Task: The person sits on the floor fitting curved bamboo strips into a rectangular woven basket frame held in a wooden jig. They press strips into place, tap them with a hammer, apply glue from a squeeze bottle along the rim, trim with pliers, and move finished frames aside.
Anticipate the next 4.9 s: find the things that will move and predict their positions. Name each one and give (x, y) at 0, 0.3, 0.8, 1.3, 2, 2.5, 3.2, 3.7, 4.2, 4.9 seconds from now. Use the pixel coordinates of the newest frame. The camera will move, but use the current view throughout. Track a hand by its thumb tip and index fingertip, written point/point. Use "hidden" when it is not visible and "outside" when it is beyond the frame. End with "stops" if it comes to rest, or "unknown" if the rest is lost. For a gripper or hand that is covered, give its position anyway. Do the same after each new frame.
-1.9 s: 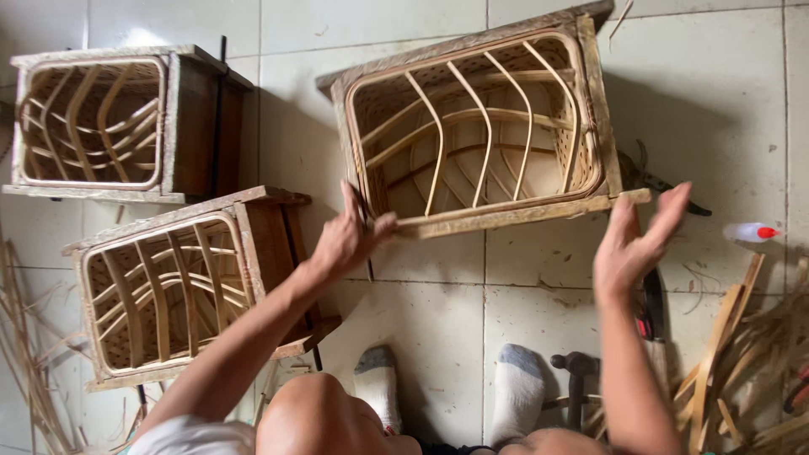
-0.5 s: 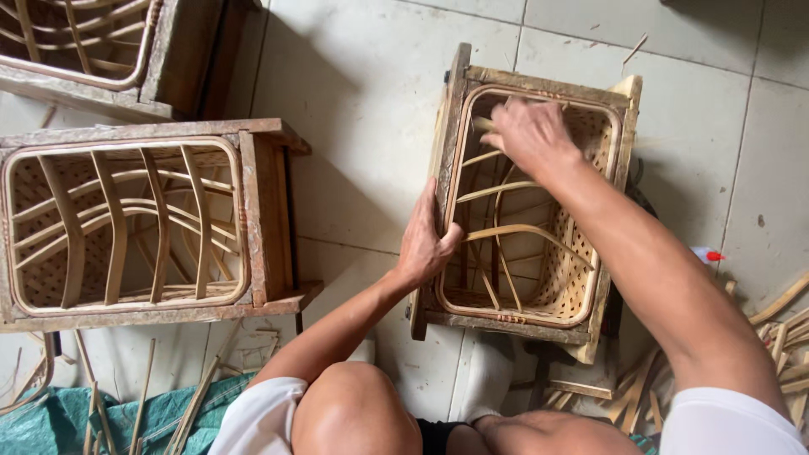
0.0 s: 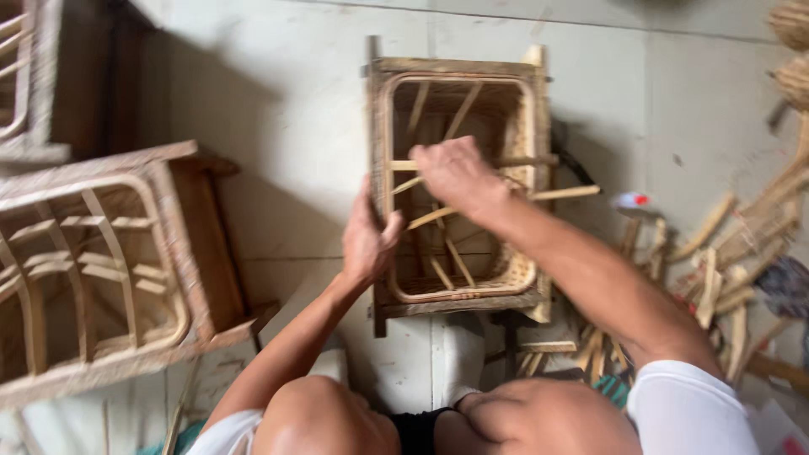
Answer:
wooden jig with woven basket: (460, 190) (447, 194) (460, 182) (465, 175) (460, 185) (460, 185) (460, 185) (460, 185) (449, 200) (437, 218)
bunch of curved bamboo strips: (487, 183) (470, 190) (472, 204) (478, 226) (475, 141) (460, 133) (459, 124) (513, 129) (701, 290) (615, 335)
left hand: (396, 214)/(364, 176) (392, 212)/(355, 176) (369, 202)/(362, 180) (369, 211)/(361, 186) (433, 106)/(401, 110) (423, 69)/(399, 109) (410, 62)/(381, 85) (438, 60)/(412, 47) unknown
right hand: (427, 152)/(430, 164) (428, 185)/(424, 183) (425, 219)/(434, 211) (420, 252)/(442, 242) (439, 104)/(446, 113) (424, 104)/(449, 116) (438, 80)/(424, 93) (487, 82)/(473, 82) (665, 241)/(669, 251) (596, 332)/(609, 326)

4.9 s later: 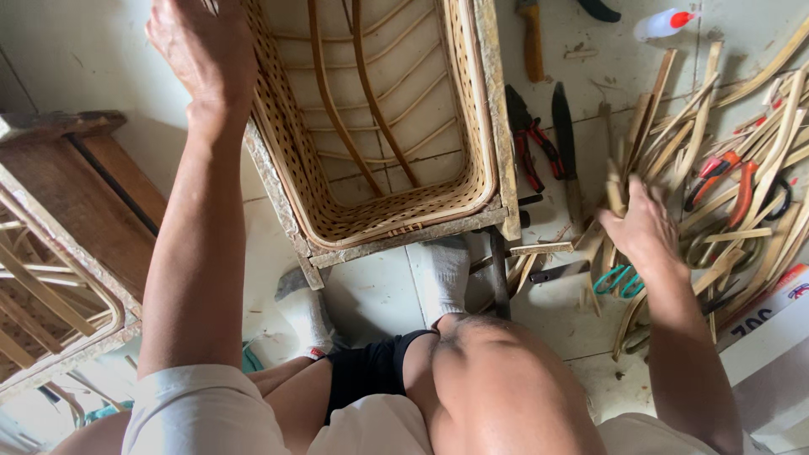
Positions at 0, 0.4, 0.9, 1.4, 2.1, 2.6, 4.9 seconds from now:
wooden jig with woven basket: (377, 107) (376, 97) (399, 64) (406, 50) (410, 52) (413, 54) (383, 97)
red and black handled pliers: (531, 136) (518, 122) outside outside outside outside (543, 75)
right hand: (610, 203)/(628, 193) (523, 147)/(543, 122) (541, 84)/(525, 72) (356, 7)/(346, 1) outside (334, 1)/(333, 7) (329, 37)/(342, 2)

